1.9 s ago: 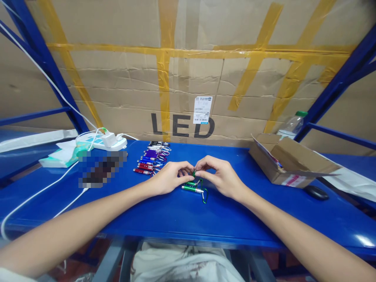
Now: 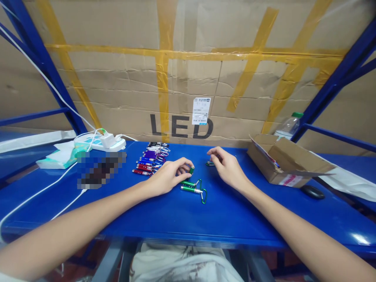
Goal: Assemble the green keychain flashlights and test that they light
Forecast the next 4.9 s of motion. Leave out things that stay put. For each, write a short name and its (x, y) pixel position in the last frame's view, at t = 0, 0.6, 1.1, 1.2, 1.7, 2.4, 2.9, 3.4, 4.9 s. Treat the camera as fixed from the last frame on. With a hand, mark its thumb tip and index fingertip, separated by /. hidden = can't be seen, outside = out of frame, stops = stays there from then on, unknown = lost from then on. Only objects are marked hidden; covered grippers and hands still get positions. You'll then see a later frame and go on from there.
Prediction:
flashlight end cap with green carabiner: (210, 164) (206, 170) (200, 174) (200, 175) (198, 177) (198, 177) (198, 177) (205, 169) (197, 171)
left hand: (192, 175)/(194, 169) (191, 172)/(193, 163) (192, 170)/(194, 172) (192, 167)/(191, 175) (193, 172)/(191, 171) (193, 174)/(190, 175) (192, 173)/(189, 173) (190, 168)/(189, 167) (193, 173)/(195, 174)
right hand: (211, 156)/(207, 156) (207, 163)/(204, 164) (200, 168)/(199, 169) (200, 169)/(198, 171) (195, 172)/(200, 172) (195, 168)/(198, 171) (195, 168)/(199, 173) (208, 165)/(205, 166) (196, 174)/(196, 171)

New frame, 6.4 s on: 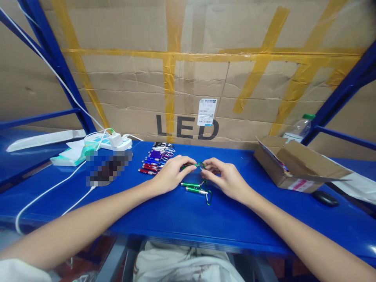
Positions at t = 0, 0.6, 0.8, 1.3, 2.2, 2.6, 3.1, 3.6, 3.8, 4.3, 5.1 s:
green keychain flashlight: (193, 165) (191, 179) (190, 177) (190, 172) (190, 173) (190, 172) (190, 176) stops
green keychain flashlight: (191, 185) (191, 181) (191, 180) (190, 175) (190, 175) (190, 175) (189, 178) stops
green keychain flashlight: (195, 190) (198, 191) (194, 183) (192, 178) (192, 178) (191, 178) (189, 181) stops
flashlight end cap with green carabiner: (203, 170) (204, 178) (202, 179) (202, 175) (203, 175) (203, 175) (199, 178) stops
left hand: (195, 166)/(197, 166) (200, 188)/(197, 176) (197, 186)/(195, 178) (193, 179)/(195, 173) (194, 180)/(195, 173) (194, 180)/(194, 173) (197, 186)/(197, 175) (197, 184)/(195, 177) (197, 184)/(195, 177) (197, 185)/(193, 179) (197, 185)/(197, 179)
right hand: (202, 171)/(201, 168) (209, 171)/(205, 173) (203, 177)/(203, 181) (203, 181)/(201, 176) (206, 178)/(206, 176) (207, 176)/(205, 175) (202, 181)/(201, 180) stops

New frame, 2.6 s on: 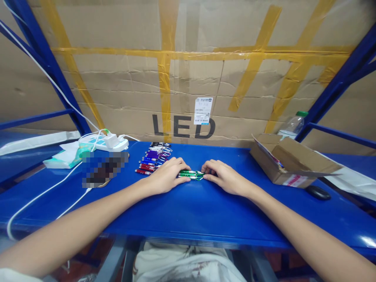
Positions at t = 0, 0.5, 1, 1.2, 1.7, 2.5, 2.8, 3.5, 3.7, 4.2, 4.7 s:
right hand: (204, 175)/(203, 174) (199, 180)/(199, 178) (201, 181)/(200, 179) stops

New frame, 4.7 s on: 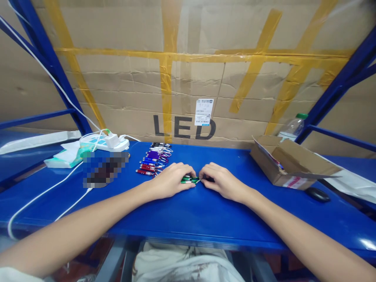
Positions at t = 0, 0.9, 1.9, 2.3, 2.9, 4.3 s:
green keychain flashlight: (187, 177) (188, 178) (187, 177) (186, 177) (184, 174) (192, 170)
green keychain flashlight: (187, 179) (187, 180) (186, 180) (186, 180) (183, 178) (192, 173)
green keychain flashlight: (187, 182) (187, 183) (186, 182) (186, 183) (183, 182) (193, 176)
flashlight end cap with green carabiner: (196, 179) (197, 179) (196, 179) (195, 179) (196, 177) (205, 172)
left hand: (193, 185)/(195, 179) (193, 185)/(196, 179) (193, 185)/(195, 179) (192, 164)/(193, 168) (192, 191)/(189, 174) (188, 178)/(185, 172)
right hand: (203, 180)/(202, 182) (204, 181)/(200, 177) (202, 180)/(201, 182) (203, 180)/(202, 182) (206, 176)/(202, 180) (213, 168)/(210, 175)

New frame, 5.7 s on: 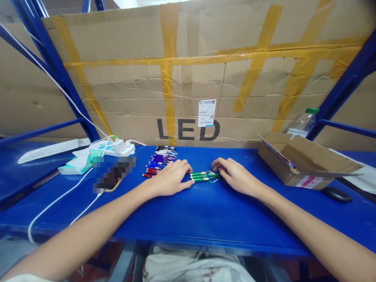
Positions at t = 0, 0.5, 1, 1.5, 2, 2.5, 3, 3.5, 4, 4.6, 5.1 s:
left hand: (196, 181)/(192, 175) (197, 184)/(193, 177) (197, 185)/(194, 178) (200, 185)/(196, 178) (200, 186)/(196, 179) stops
right hand: (221, 168)/(213, 168) (206, 182)/(203, 177) (206, 183)/(205, 179) (206, 185)/(205, 181) (206, 186)/(206, 181) (206, 187)/(207, 180) (208, 178)/(207, 179) (205, 190)/(203, 180) (205, 188)/(205, 183) stops

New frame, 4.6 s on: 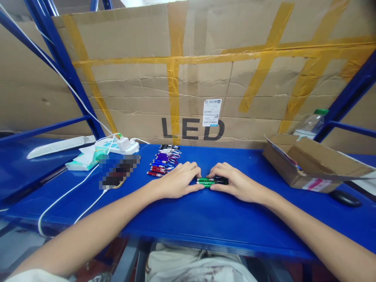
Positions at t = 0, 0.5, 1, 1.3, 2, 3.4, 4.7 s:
green keychain flashlight: (205, 179) (205, 180) (206, 179) (206, 179) (205, 181) (202, 180) (219, 168)
left hand: (205, 186)/(199, 181) (205, 187)/(199, 181) (205, 187)/(199, 181) (204, 185)/(198, 182) (206, 188)/(201, 181) (206, 190)/(204, 179) (191, 145)/(204, 155)
right hand: (211, 188)/(208, 182) (210, 187)/(209, 183) (211, 187)/(209, 183) (210, 185)/(209, 183) (211, 183)/(212, 185) (210, 187)/(211, 188) (216, 168)/(215, 174)

